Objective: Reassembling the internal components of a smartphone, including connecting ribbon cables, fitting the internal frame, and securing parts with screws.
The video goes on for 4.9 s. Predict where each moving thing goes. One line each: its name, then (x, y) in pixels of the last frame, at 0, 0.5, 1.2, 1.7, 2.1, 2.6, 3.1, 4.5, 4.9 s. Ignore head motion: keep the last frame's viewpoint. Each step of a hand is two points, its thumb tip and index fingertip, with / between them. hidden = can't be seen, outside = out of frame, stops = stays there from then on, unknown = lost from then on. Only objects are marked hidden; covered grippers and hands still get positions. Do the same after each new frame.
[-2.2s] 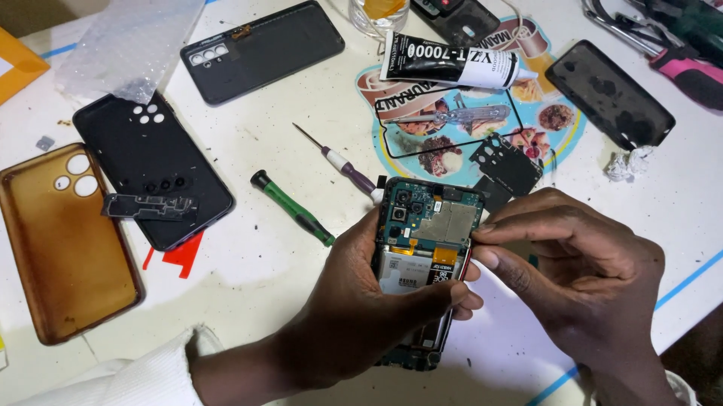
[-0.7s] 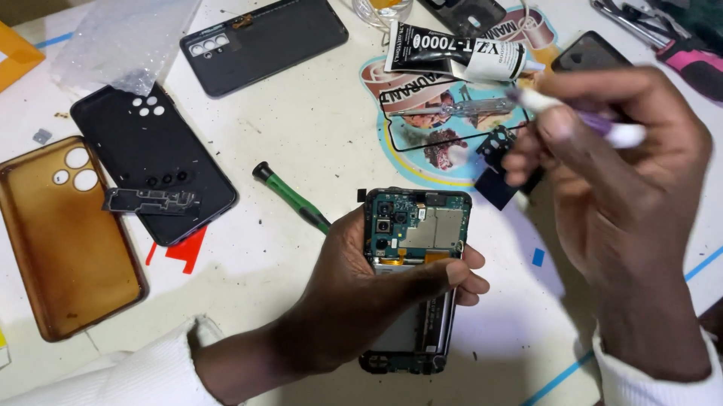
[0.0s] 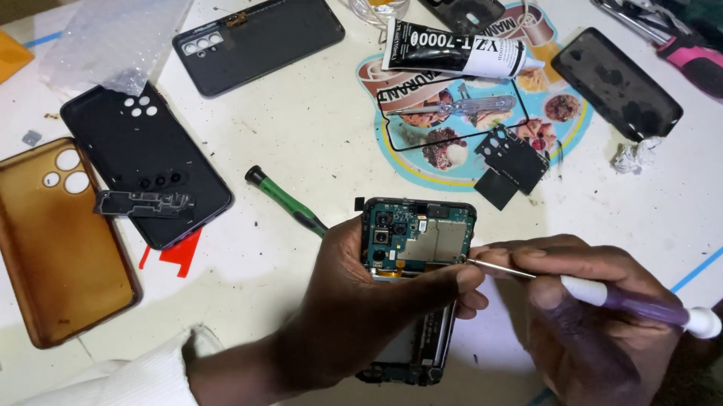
opened smartphone: (412, 291) (410, 291) (408, 294) (420, 306) (426, 307) (434, 312) (431, 312) (414, 305) (411, 303)
purple and white screwdriver: (604, 295) (600, 288) (600, 282) (617, 281) (622, 288) (634, 301) (634, 305) (599, 293) (593, 293)
left hand: (475, 275)/(462, 261) (475, 272)/(470, 260) (470, 268)/(469, 265) (483, 296)/(470, 292) (488, 297)/(468, 299) (494, 310)/(488, 288) (489, 311)/(488, 280) (476, 292)/(463, 273) (473, 293)/(465, 276)
right hand: (543, 289)/(528, 264) (532, 279)/(525, 265) (534, 273)/(528, 270) (525, 291)/(542, 275) (526, 295)/(547, 286) (535, 302)/(564, 289) (534, 306)/(560, 293) (502, 285)/(530, 282) (498, 284)/(530, 282)

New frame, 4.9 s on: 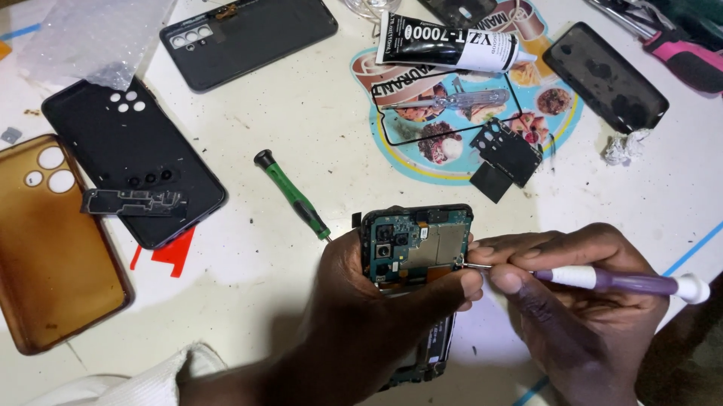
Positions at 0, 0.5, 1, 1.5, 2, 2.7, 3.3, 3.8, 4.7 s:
purple and white screwdriver: (593, 277) (592, 273) (589, 272) (588, 275) (599, 271) (602, 271) (592, 268) (592, 260) (567, 261)
left hand: (476, 281)/(466, 265) (478, 277)/(470, 272) (477, 279)/(463, 276) (475, 286)/(470, 244) (462, 295)/(470, 249) (469, 298)/(470, 244) (473, 268)/(472, 255) (477, 271)/(478, 263) (466, 266)/(474, 258)
right hand: (498, 273)/(530, 270) (498, 267)/(527, 264) (494, 268)/(521, 265) (496, 273)/(523, 267) (506, 269)/(532, 258) (508, 266)/(532, 259) (499, 267)/(527, 261) (509, 266)/(522, 260) (502, 273)/(519, 256)

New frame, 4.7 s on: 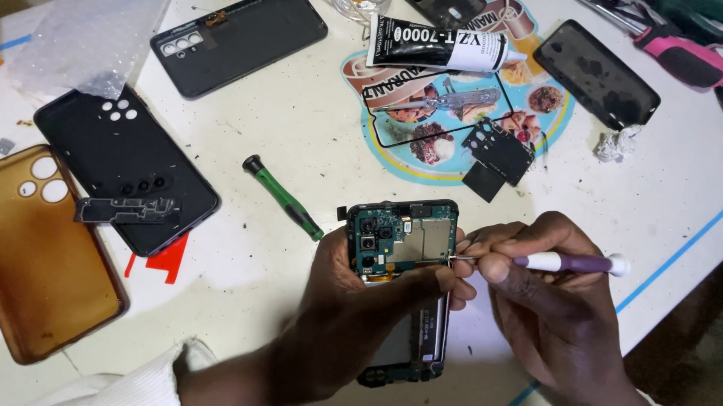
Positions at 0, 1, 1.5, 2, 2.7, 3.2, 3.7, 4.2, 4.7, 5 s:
opened smartphone: (401, 292) (407, 295) (403, 294) (414, 282) (388, 171) stops
purple and white screwdriver: (558, 262) (582, 278) (590, 300) (620, 252) (528, 88) (532, 91) (531, 88) (536, 86) stops
left hand: (457, 268)/(466, 260) (448, 299)/(466, 274) (471, 298)/(463, 260) (483, 270)/(474, 263) (441, 134)/(390, 84) (431, 133)/(384, 81) (434, 133)/(392, 90) (436, 132)/(397, 90) (436, 139)/(393, 90) (435, 139)/(393, 89)
right hand: (495, 274)/(511, 257) (506, 288)/(525, 272) (513, 315)/(524, 297) (520, 251)/(550, 248) (451, 94)/(458, 73) (456, 116)/(468, 104) (455, 117)/(471, 111) (461, 116)/(478, 110) stops

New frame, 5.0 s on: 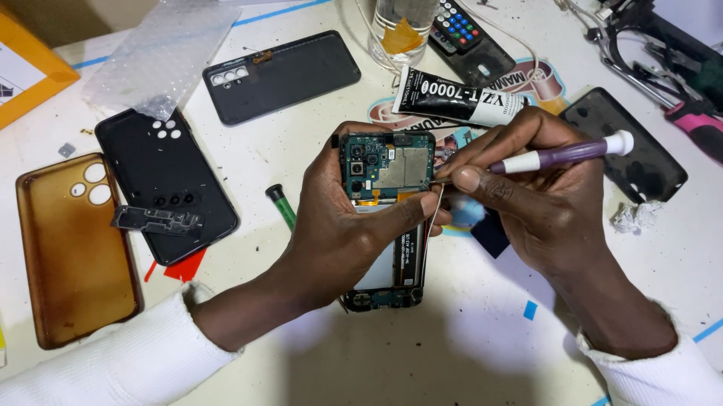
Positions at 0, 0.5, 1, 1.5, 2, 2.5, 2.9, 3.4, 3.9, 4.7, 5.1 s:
purple and white screwdriver: (538, 160) (533, 167) (533, 167) (533, 166) (531, 175) (528, 198) (529, 200) (543, 192) (509, 211) (526, 208) (527, 235)
left hand: (435, 201)/(404, 146) (436, 197)/(405, 145) (437, 201)/(403, 146) (425, 202)/(406, 148) (435, 204)/(404, 143) (424, 210)/(407, 144) (418, 181)/(406, 142) (422, 177)/(404, 141) (419, 172)/(392, 133) (377, 157)/(389, 145) (390, 236)/(401, 137)
right hand: (463, 177)/(484, 172) (458, 185)/(483, 173) (458, 186)/(485, 172) (458, 186)/(485, 172) (453, 198)/(478, 183) (435, 200)/(457, 185) (436, 202)/(460, 192) (450, 197)/(473, 185) (408, 216)/(438, 192) (426, 190)/(439, 193) (421, 190)/(444, 184)

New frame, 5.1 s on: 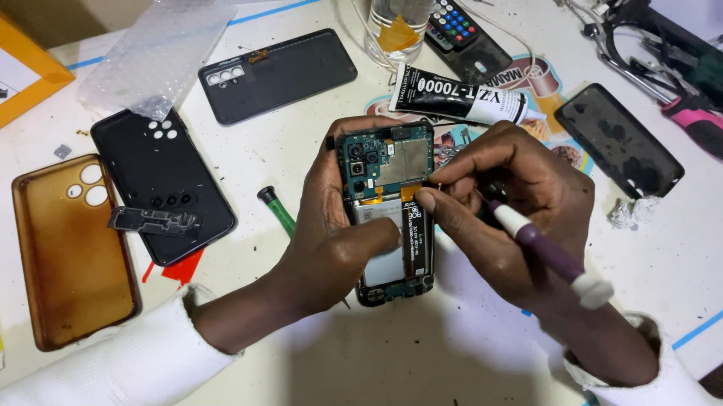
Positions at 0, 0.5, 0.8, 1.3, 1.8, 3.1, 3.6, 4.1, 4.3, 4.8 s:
opened smartphone: (389, 212) (397, 221) (381, 201) (407, 196) (439, 159) (374, 200) (388, 223) (382, 201) (407, 174) (382, 191)
purple and white screwdriver: (525, 232) (504, 198) (511, 241) (533, 227) (619, 164) (609, 169) (480, 140) (475, 141) (473, 141) (468, 142)
green and black screwdriver: (282, 215) (282, 215) (309, 235) (368, 277) hidden hidden (442, 184) hidden hidden hidden
left hand: (389, 234)/(399, 136) (421, 234)/(413, 114) (362, 152)/(418, 85) (370, 63)/(421, 24) (389, 92)/(416, 74) (317, 180)/(368, 142) (344, 199)/(361, 156) (283, 132)/(335, 173) (370, 179)/(347, 184) (354, 171)/(365, 160)
right hand: (419, 189)/(443, 182) (399, 201)/(439, 214) (414, 217)/(504, 266) (442, 191)/(511, 263) (484, 168)/(559, 211) (540, 103)/(580, 148) (495, 155)/(508, 119) (417, 212)/(394, 175) (450, 182)/(451, 170) (410, 188)/(405, 178)

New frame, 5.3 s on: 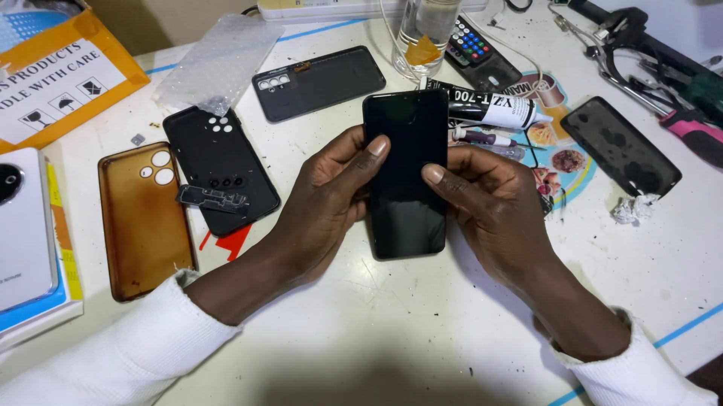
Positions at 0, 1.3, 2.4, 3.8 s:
opened smartphone: (407, 175) (385, 174) stops
left hand: (384, 143)/(401, 142) (350, 129)/(393, 123) (344, 128)/(386, 119) (329, 122)/(384, 117)
right hand: (427, 173)/(425, 168) (454, 152)/(435, 151) (431, 173)/(410, 159) (433, 179)/(453, 120)

